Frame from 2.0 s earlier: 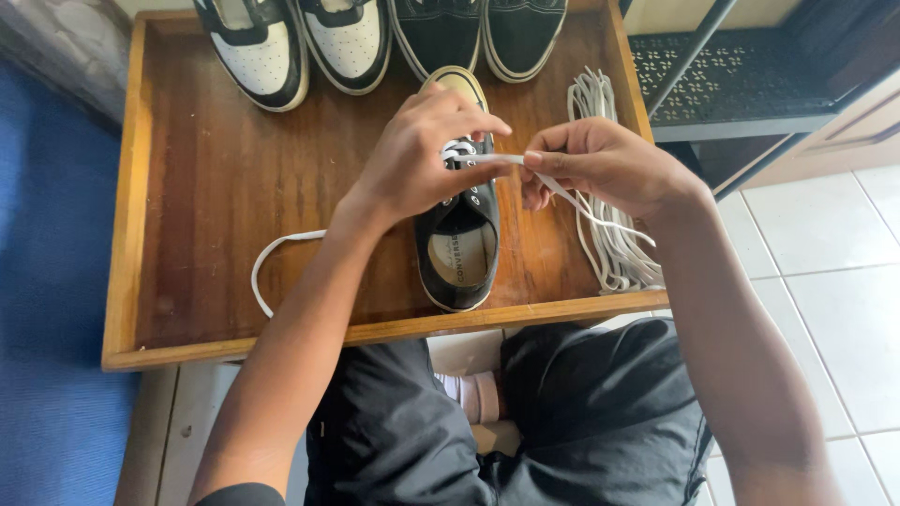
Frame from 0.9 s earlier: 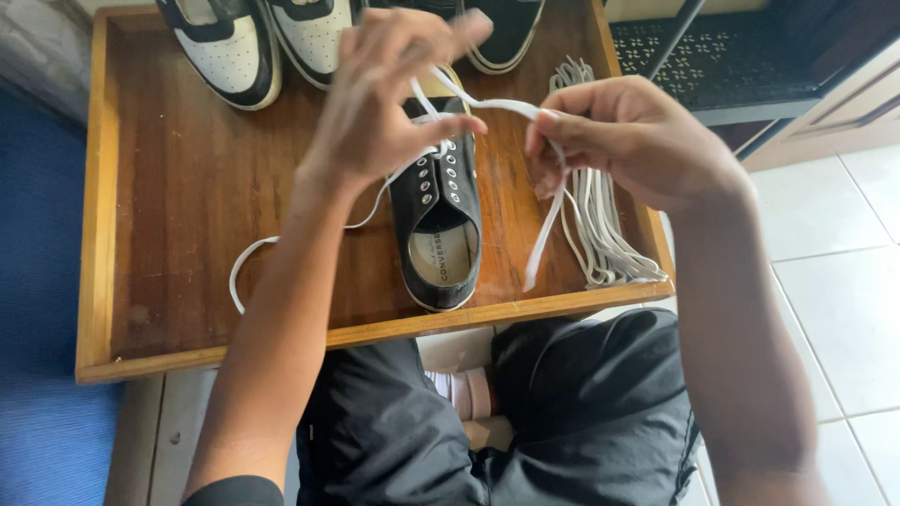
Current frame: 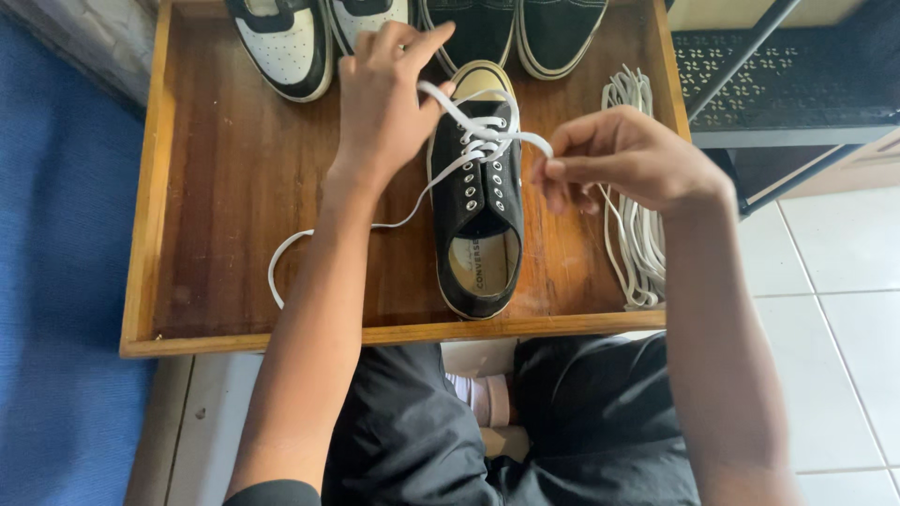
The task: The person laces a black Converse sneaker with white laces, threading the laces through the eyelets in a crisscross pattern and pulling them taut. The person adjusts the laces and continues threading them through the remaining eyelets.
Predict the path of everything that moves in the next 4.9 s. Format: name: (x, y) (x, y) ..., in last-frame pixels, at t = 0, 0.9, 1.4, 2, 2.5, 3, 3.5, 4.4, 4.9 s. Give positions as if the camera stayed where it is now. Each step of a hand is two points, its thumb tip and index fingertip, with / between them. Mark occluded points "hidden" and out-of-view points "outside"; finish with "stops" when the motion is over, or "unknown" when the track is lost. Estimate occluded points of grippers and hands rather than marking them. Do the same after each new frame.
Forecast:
white shoelace: (481, 132) (476, 141) (488, 126) (491, 127) (490, 128) (491, 130) (485, 138) (479, 148) (472, 149)
left hand: (448, 90)/(448, 35) (472, 102)/(443, 167) (500, 138)/(474, 157) (524, 166)/(485, 153) (478, 185)/(486, 163) (490, 175)/(491, 158) (462, 151)/(447, 150) (387, 168)/(376, 170) (428, 175)/(400, 178)
right hand: (554, 171)/(541, 185) (521, 153)/(525, 149) (512, 156)/(516, 155) (512, 153)/(515, 150) (508, 152)/(515, 152) (508, 152)/(509, 151) (566, 110)/(562, 116) (537, 128)/(535, 126) (508, 145)/(501, 147)

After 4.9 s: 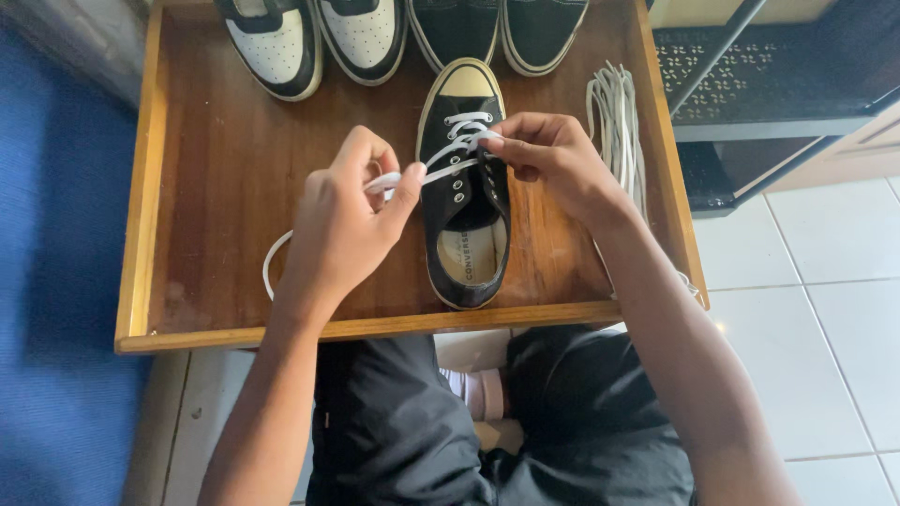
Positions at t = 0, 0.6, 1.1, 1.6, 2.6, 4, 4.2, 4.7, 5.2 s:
white shoelace: (457, 146) (457, 150) (457, 157) (462, 155) (459, 155) (445, 160) (485, 178) (490, 156) (482, 154)
left hand: (413, 172)/(387, 176) (410, 189)/(402, 190) (401, 218)/(394, 216) (442, 205)/(425, 211) (440, 209)/(421, 220) (421, 156)/(439, 165) (482, 143)/(493, 151) (461, 162)/(441, 160) (448, 142)/(448, 139)
right hand: (493, 141)/(487, 144) (491, 151)/(491, 148) (493, 154)/(496, 138) (491, 149)/(489, 148) (482, 146)/(494, 142) (480, 162)/(479, 133) (481, 157)/(479, 160) (696, 203)/(689, 195) (596, 181)/(599, 141)

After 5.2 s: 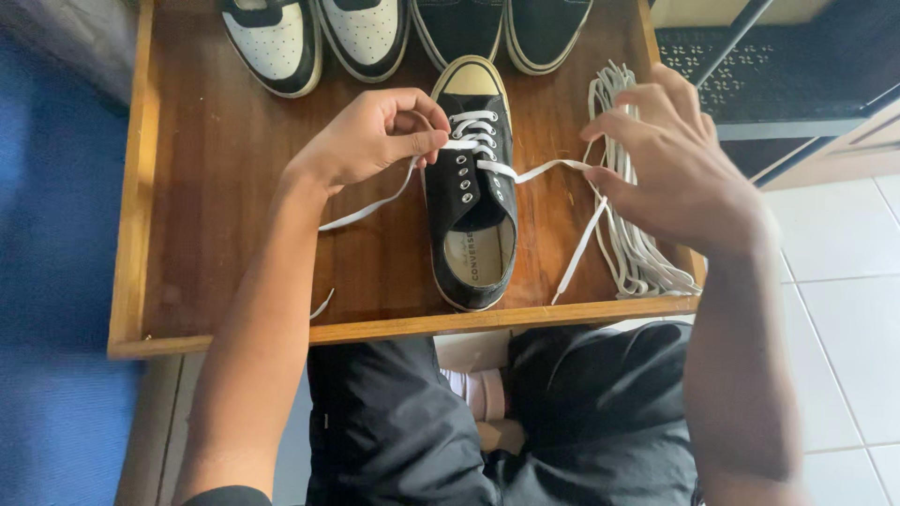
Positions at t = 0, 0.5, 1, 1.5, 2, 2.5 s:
white shoelace: (478, 152) (404, 99) (401, 81) (420, 65) (465, 109) (477, 105)
left hand: (444, 139)/(444, 136) (380, 84)/(388, 84) (367, 71)/(365, 61) (393, 93)/(408, 82) (341, 71)/(362, 93) (273, 30)/(321, 47)
right hand: (593, 178)/(596, 138) (418, 120)/(426, 112) (405, 106)/(394, 61) (428, 65)/(433, 60) (478, 11)/(479, 41) outside/(517, 27)

